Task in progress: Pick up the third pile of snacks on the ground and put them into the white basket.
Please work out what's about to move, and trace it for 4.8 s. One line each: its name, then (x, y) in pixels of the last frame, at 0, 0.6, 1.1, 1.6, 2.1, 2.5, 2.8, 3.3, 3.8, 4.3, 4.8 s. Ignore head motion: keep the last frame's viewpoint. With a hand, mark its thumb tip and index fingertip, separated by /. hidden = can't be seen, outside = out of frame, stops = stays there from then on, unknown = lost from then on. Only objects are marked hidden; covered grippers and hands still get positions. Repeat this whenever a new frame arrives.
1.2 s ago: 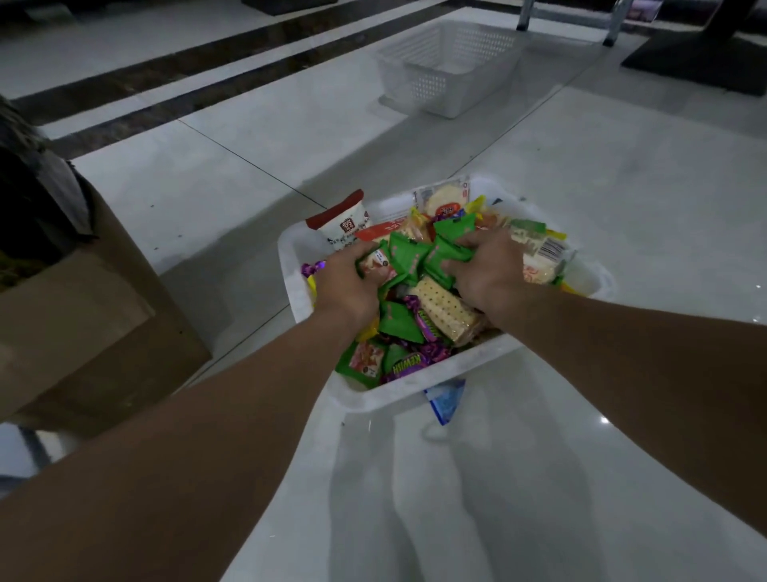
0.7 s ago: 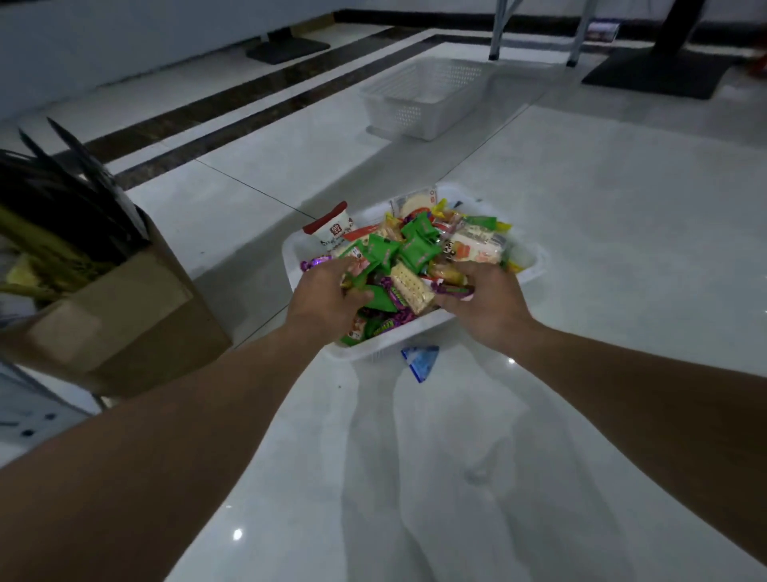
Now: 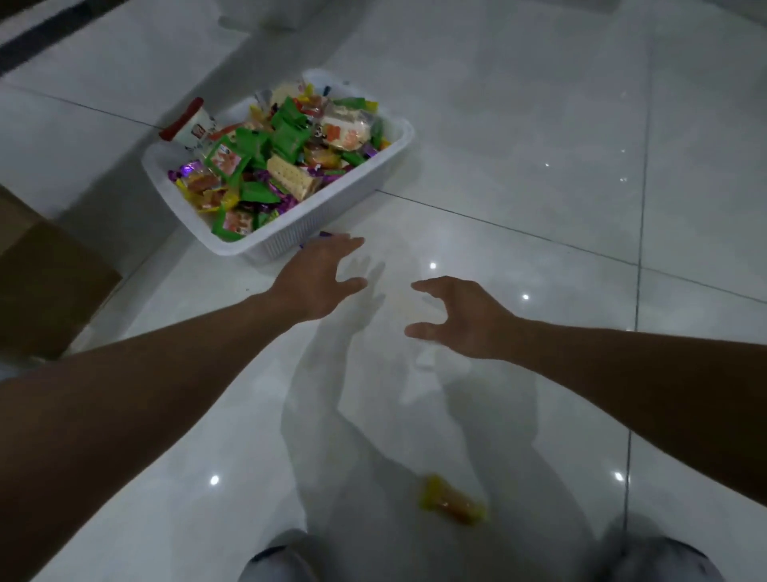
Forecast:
yellow-orange wrapped snack: (452, 500) (452, 500) (439, 501) (424, 419) (393, 309) (395, 291) (391, 254) (377, 183) (311, 140) (319, 158) (160, 102)
small blue snack packet: (318, 247) (318, 247) (318, 247) (318, 247) (328, 252) (335, 255) (365, 228) (319, 150) (236, 150) (101, 121) (101, 121)
left hand: (366, 280)/(359, 236) (407, 300)/(405, 258) (401, 298)/(399, 256) (387, 272)/(382, 232) (342, 260)/(337, 227) (320, 266)/(334, 252) (356, 239)/(366, 221) (323, 158)/(317, 134) (242, 150)/(216, 124) (267, 186)/(230, 132) (277, 191)/(236, 143)
right hand: (403, 329)/(412, 280) (448, 539)/(435, 441) (439, 518)/(425, 477) (428, 426)/(422, 415) (395, 313)/(395, 312) (395, 283)/(391, 281) (393, 250)/(391, 242) (376, 173)/(374, 163) (307, 117)/(307, 105) (309, 155)/(311, 116) (285, 171)/(287, 124)

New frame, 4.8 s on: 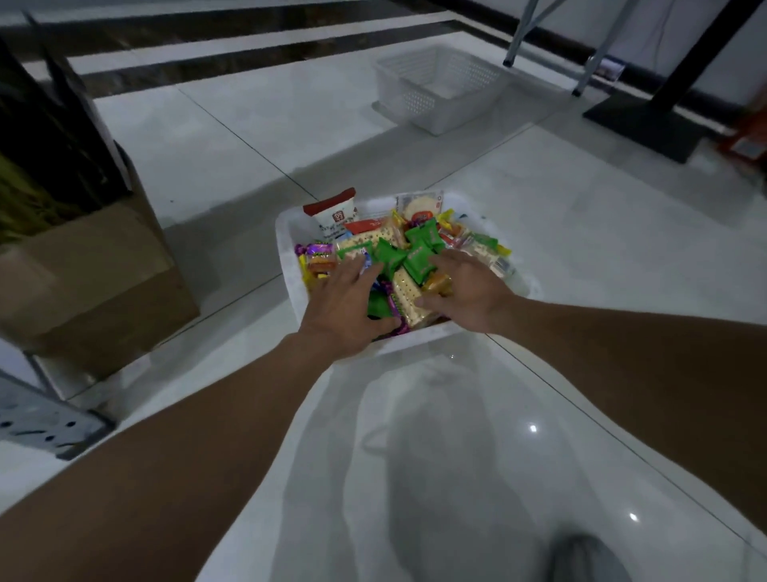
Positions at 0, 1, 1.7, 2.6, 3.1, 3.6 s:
white basket full of snacks: (401, 271) (353, 235) (323, 215) (284, 185) (289, 186) (291, 189)
left hand: (400, 317)/(379, 254) (359, 300)/(299, 232) (337, 278)/(273, 219) (295, 241)/(235, 183) (304, 230)/(241, 183) (303, 238)/(247, 189)
right hand: (415, 300)/(430, 252) (393, 277)/(368, 221) (373, 258)/(342, 207) (332, 218)/(300, 174) (339, 234)/(306, 180) (342, 239)/(311, 185)

